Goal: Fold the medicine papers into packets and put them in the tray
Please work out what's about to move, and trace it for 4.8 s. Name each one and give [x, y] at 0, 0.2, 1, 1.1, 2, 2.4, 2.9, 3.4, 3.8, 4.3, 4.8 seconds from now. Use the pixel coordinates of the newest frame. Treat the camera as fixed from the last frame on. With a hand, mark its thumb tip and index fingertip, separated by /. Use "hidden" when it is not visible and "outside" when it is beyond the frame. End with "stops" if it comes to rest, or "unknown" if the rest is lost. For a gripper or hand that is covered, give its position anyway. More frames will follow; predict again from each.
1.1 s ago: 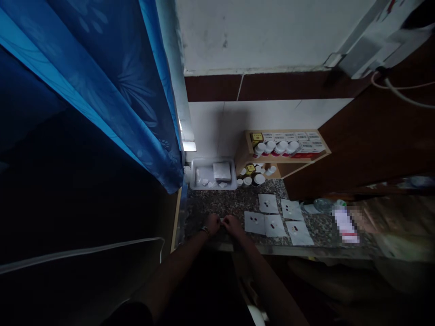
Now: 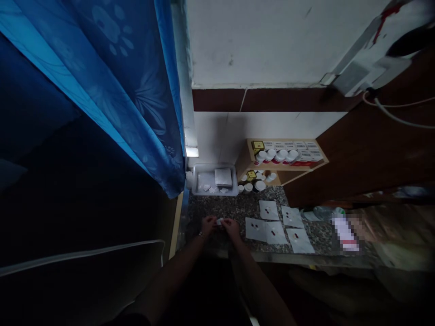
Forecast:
white medicine paper with pills: [256, 229] [256, 229] [256, 229] [256, 229] [232, 220] [220, 220] [217, 224] [218, 224] [219, 225] [219, 223] [218, 221]
right hand: [220, 218]/[220, 221] [220, 217]/[219, 218] [228, 224]/[225, 223] [231, 225]/[228, 224] [223, 234]/[223, 226] [215, 238]/[212, 228] [221, 227]/[219, 219] [219, 230]/[217, 222] [222, 231]/[220, 222] [226, 231]/[221, 223] [221, 227]/[216, 221]

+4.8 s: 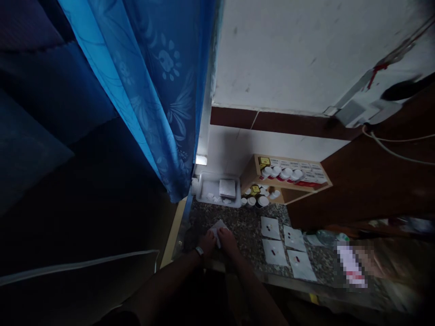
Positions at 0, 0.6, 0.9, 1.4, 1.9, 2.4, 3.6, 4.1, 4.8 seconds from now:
right hand: [220, 238]/[216, 231] [227, 244]/[221, 239] [225, 237]/[223, 238] [225, 234]/[225, 235] [227, 235]/[224, 232] [227, 245]/[220, 236] [225, 245]/[220, 238] [223, 235]/[222, 236] [223, 235]/[222, 235]

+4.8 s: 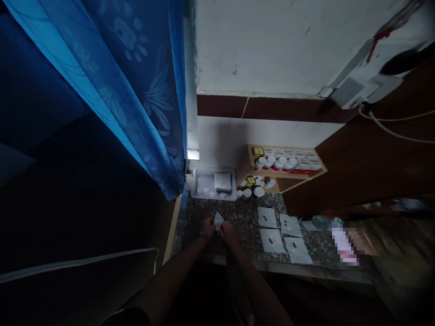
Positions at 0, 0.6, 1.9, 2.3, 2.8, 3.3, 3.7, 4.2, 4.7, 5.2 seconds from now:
left hand: [213, 227]/[215, 225] [215, 221]/[217, 218] [211, 232]/[215, 230] [210, 235]/[217, 230] [209, 234]/[216, 230] [214, 234]/[218, 229] [213, 235]/[220, 228] [214, 238]/[220, 229] [215, 241]/[219, 229] [213, 242]/[219, 230]

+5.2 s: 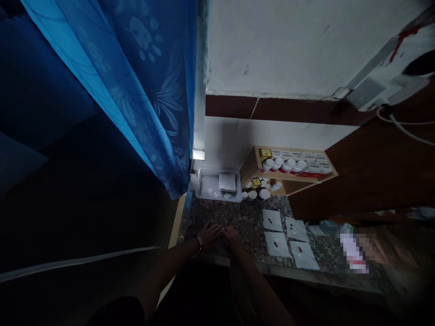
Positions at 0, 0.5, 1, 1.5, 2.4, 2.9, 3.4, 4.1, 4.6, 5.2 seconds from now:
left hand: [217, 243]/[223, 231] [216, 242]/[223, 232] [219, 244]/[223, 234] [219, 242]/[224, 230] [213, 238]/[222, 231] [217, 232]/[221, 229] [219, 228]/[219, 227] stops

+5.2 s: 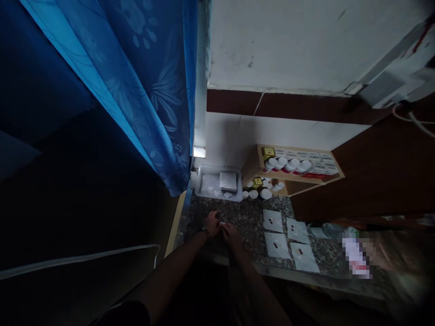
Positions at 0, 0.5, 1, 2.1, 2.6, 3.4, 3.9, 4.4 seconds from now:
white medicine paper with pills: [222, 224] [221, 225] [226, 225] [223, 226] [224, 226] [225, 226] [223, 226] [219, 214]
left hand: [220, 225]/[219, 227] [219, 226]/[220, 228] [223, 230]/[226, 229] [221, 228]/[221, 230] [221, 224]/[222, 223] [222, 240]/[226, 226] [214, 232]/[218, 225] [203, 229]/[207, 222]
right hand: [223, 230]/[218, 225] [223, 227]/[222, 225] [225, 227]/[224, 224] [224, 231]/[224, 232] [226, 228]/[227, 228] [224, 238]/[225, 226] [229, 234]/[227, 223] [222, 217]/[221, 216]

